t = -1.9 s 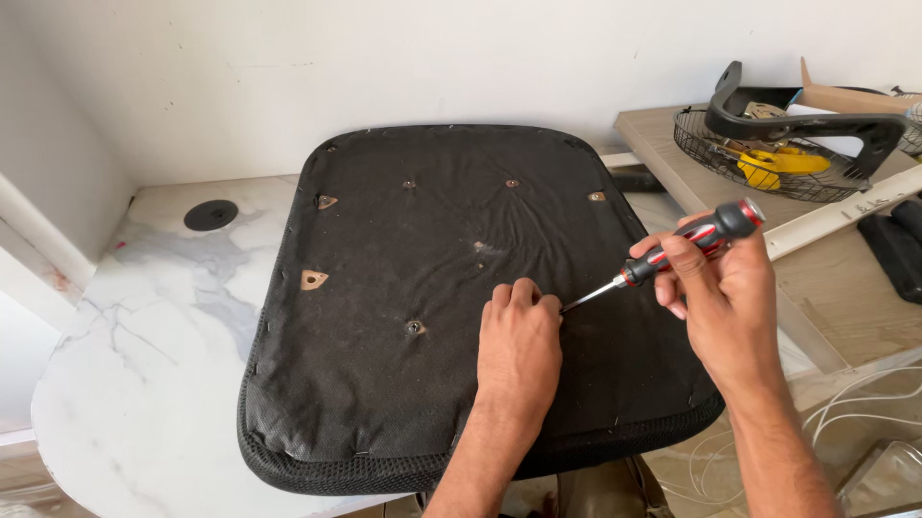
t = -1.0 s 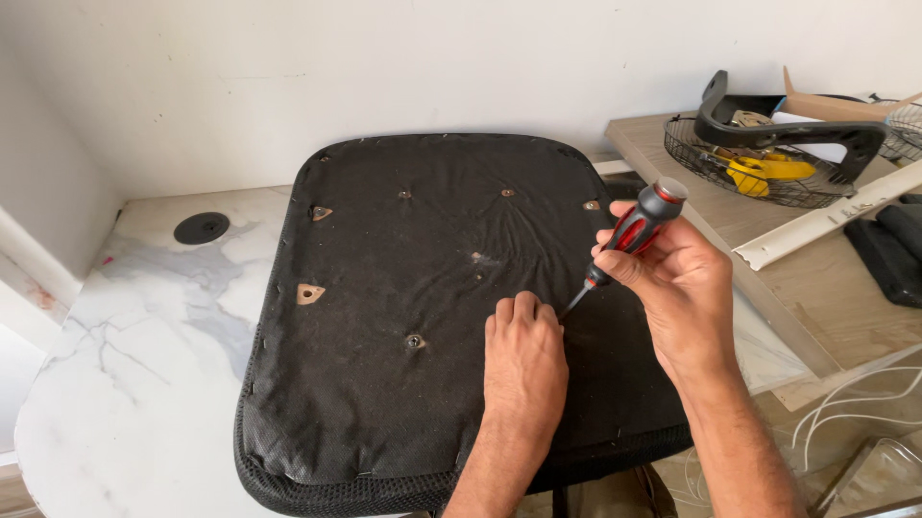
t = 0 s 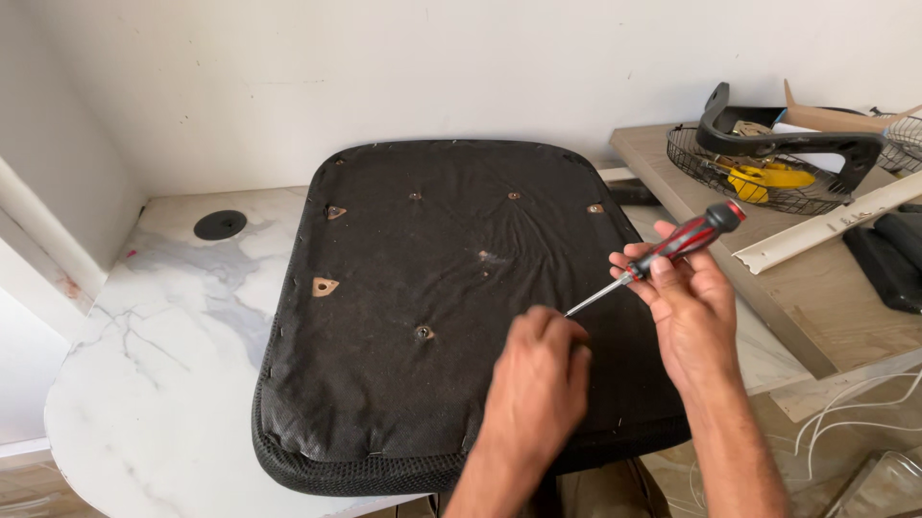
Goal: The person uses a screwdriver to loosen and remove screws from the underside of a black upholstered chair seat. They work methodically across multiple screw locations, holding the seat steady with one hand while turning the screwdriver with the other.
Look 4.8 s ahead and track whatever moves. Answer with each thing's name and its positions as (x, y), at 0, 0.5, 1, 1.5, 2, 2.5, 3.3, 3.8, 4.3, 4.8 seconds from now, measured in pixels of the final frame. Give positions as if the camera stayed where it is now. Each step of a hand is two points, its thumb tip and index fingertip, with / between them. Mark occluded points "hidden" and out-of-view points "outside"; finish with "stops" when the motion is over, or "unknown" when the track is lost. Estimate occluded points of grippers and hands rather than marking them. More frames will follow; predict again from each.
red and black screwdriver: (663, 255) (671, 272) (685, 264) (665, 269) (664, 278) (658, 282) (659, 260) (654, 251) (637, 251) (658, 252)
left hand: (579, 357)/(576, 343) (408, 446)/(444, 437) (384, 433)/(423, 420) (422, 415)/(447, 420) (471, 392)/(480, 404) (518, 401)/(508, 399) (552, 327)/(551, 314) (556, 324)/(552, 317) (552, 326)/(552, 318) (555, 324)/(559, 313)
right hand: (658, 258)/(658, 225) (653, 271)/(655, 249) (671, 260)/(672, 250) (654, 272)/(646, 264) (651, 279)/(644, 269) (635, 285)/(649, 270) (629, 263)/(662, 232) (623, 255)/(658, 220) (605, 260)/(636, 220) (630, 256)/(663, 224)

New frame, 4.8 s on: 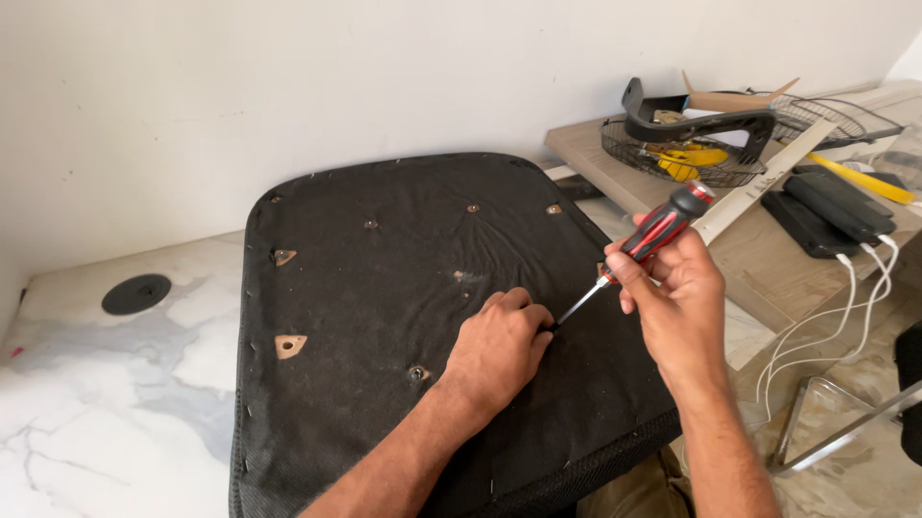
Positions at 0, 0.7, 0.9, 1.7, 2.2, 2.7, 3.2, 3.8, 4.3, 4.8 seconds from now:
red and black screwdriver: (640, 248) (650, 243) (677, 249) (702, 289) (742, 243) (726, 180) (726, 191) (691, 196) (667, 171) (673, 176)
small dark screw: (553, 327) (566, 324) hidden hidden hidden hidden hidden (604, 257) (611, 256) (612, 258)
left hand: (546, 338)/(546, 325) (561, 335)/(554, 324) (564, 342)/(560, 320) (591, 380)/(558, 327) (599, 327)/(578, 304) (598, 278)/(590, 270) (597, 273)/(591, 240) (600, 268)/(599, 257) (602, 279)/(606, 262) (603, 284)/(604, 259)
right hand: (614, 257)/(638, 219) (630, 264)/(638, 230) (648, 269)/(655, 233) (669, 299)/(683, 271) (725, 235)/(727, 228) (713, 180)/(713, 182) (717, 191)/(716, 195) (667, 198)/(680, 191) (630, 192)/(653, 171) (643, 198)/(660, 185)

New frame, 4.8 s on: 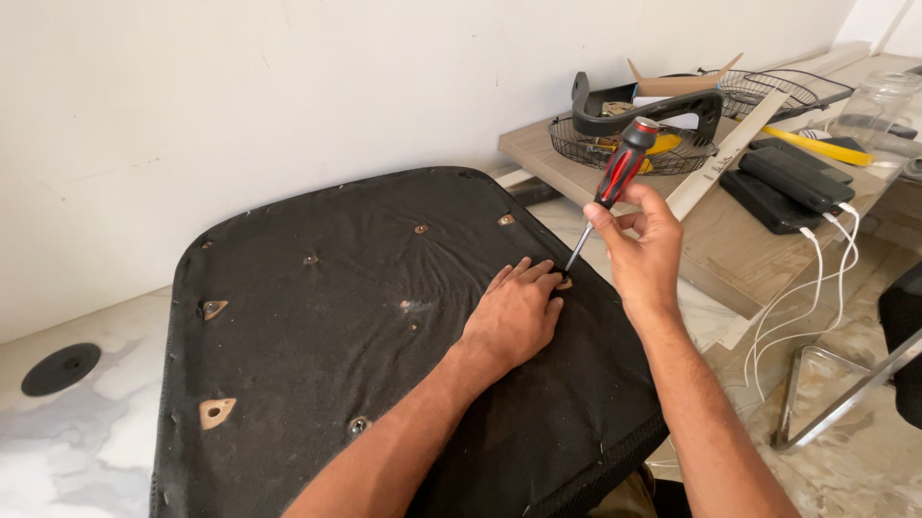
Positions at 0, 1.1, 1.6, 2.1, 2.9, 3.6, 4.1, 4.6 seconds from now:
red and black screwdriver: (614, 183) (648, 217) (658, 231) (648, 212) (640, 202) (619, 193) (604, 194) (620, 211)
left hand: (558, 303)/(557, 275) (561, 313)/(562, 285) (565, 321)/(561, 282) (565, 324)/(562, 286) (567, 325)/(560, 285) (565, 317)/(558, 272) (578, 319)/(569, 272) (588, 330)/(571, 282)
right hand: (586, 210)/(603, 194) (614, 230)/(638, 202) (622, 240)/(640, 214) (619, 232)/(647, 201) (608, 216)/(621, 186) (598, 204)/(608, 182) (608, 193)/(605, 181) (627, 213)/(625, 193)

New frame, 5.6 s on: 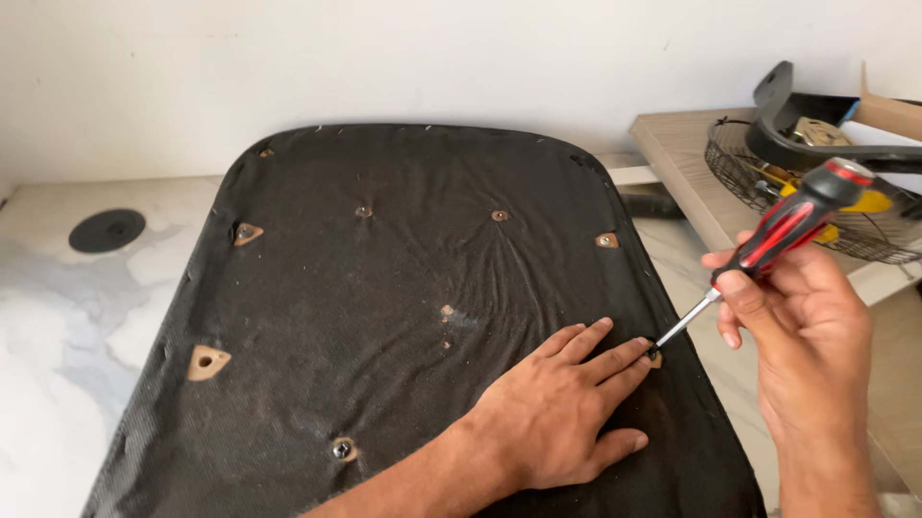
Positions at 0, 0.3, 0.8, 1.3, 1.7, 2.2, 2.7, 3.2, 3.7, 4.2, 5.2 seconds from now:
red and black screwdriver: (761, 252) (760, 238) (761, 230) (781, 266) (776, 266) (803, 283) (808, 273) (826, 290) (830, 295) (823, 302) (831, 302)
left hand: (642, 440)/(644, 357) (645, 436)/(646, 354) (648, 433)/(648, 350) (645, 433)/(640, 369) (653, 438)/(653, 362) (655, 438)/(649, 361) (657, 436)/(652, 359) (655, 433)/(650, 355) stops
right hand: (729, 278)/(747, 241) (732, 276)/(737, 231) (744, 270)/(740, 243) (725, 285)/(753, 256) (729, 287)/(758, 267) (736, 296)/(778, 263) (747, 274)/(804, 249) (772, 303)/(771, 261) (785, 289)/(824, 269) (758, 311)/(766, 273) (763, 311)/(776, 277)

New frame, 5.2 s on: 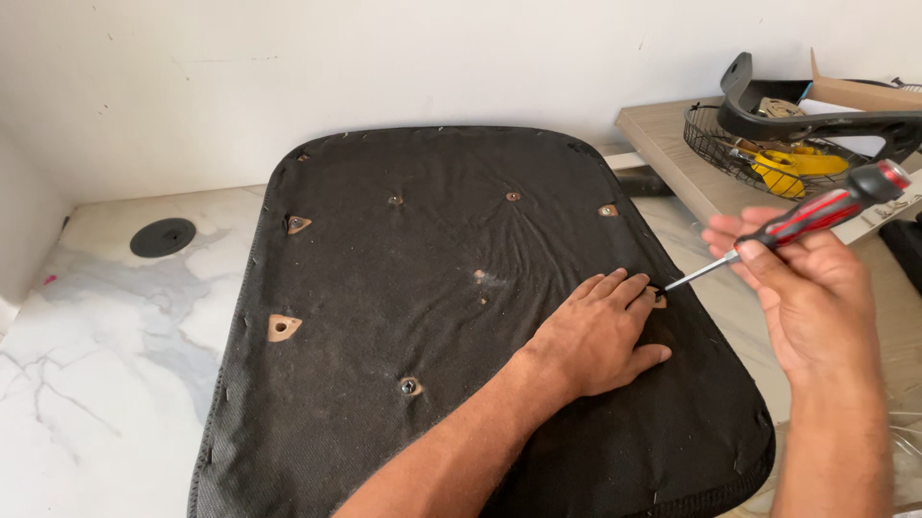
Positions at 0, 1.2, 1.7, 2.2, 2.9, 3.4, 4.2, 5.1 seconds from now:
red and black screwdriver: (787, 227) (796, 248) (790, 237) (795, 245) (789, 238) (794, 242) (800, 245) (696, 266)
left hand: (665, 353)/(649, 292) (662, 356)/(653, 300) (663, 357)/(650, 302) (663, 357)/(650, 301) (663, 357)/(652, 302) (665, 357)/(653, 300) (662, 356)/(652, 300) (576, 368)/(574, 355)
right hand: (738, 241)/(745, 215) (756, 248)/(773, 226) (741, 251)/(754, 229) (748, 257)/(763, 228) (750, 260)/(756, 223) (755, 252)/(763, 238) (755, 250)/(769, 230) (668, 274)/(664, 259)

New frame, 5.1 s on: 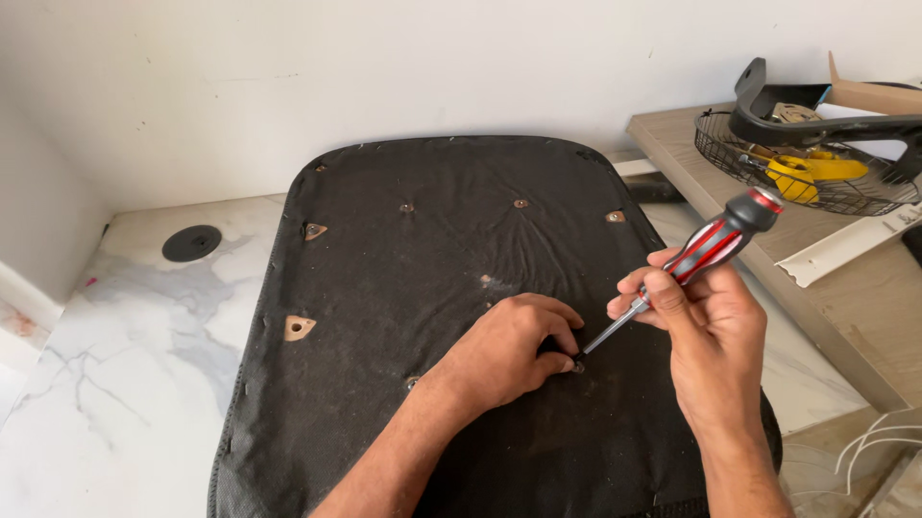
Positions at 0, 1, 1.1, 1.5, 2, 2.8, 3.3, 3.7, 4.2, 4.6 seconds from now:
red and black screwdriver: (686, 268) (643, 258) (644, 259) (650, 263) (651, 261) (662, 262) (661, 262) (664, 263) (673, 268) (663, 264)
right hand: (659, 275)/(656, 262) (633, 286)/(607, 248) (622, 277)/(616, 244) (622, 294)/(626, 255) (625, 290)/(630, 249) (641, 288)/(629, 252) (633, 292)/(623, 257) (634, 282)/(631, 252) (646, 289)/(642, 249) (653, 299)/(643, 255)

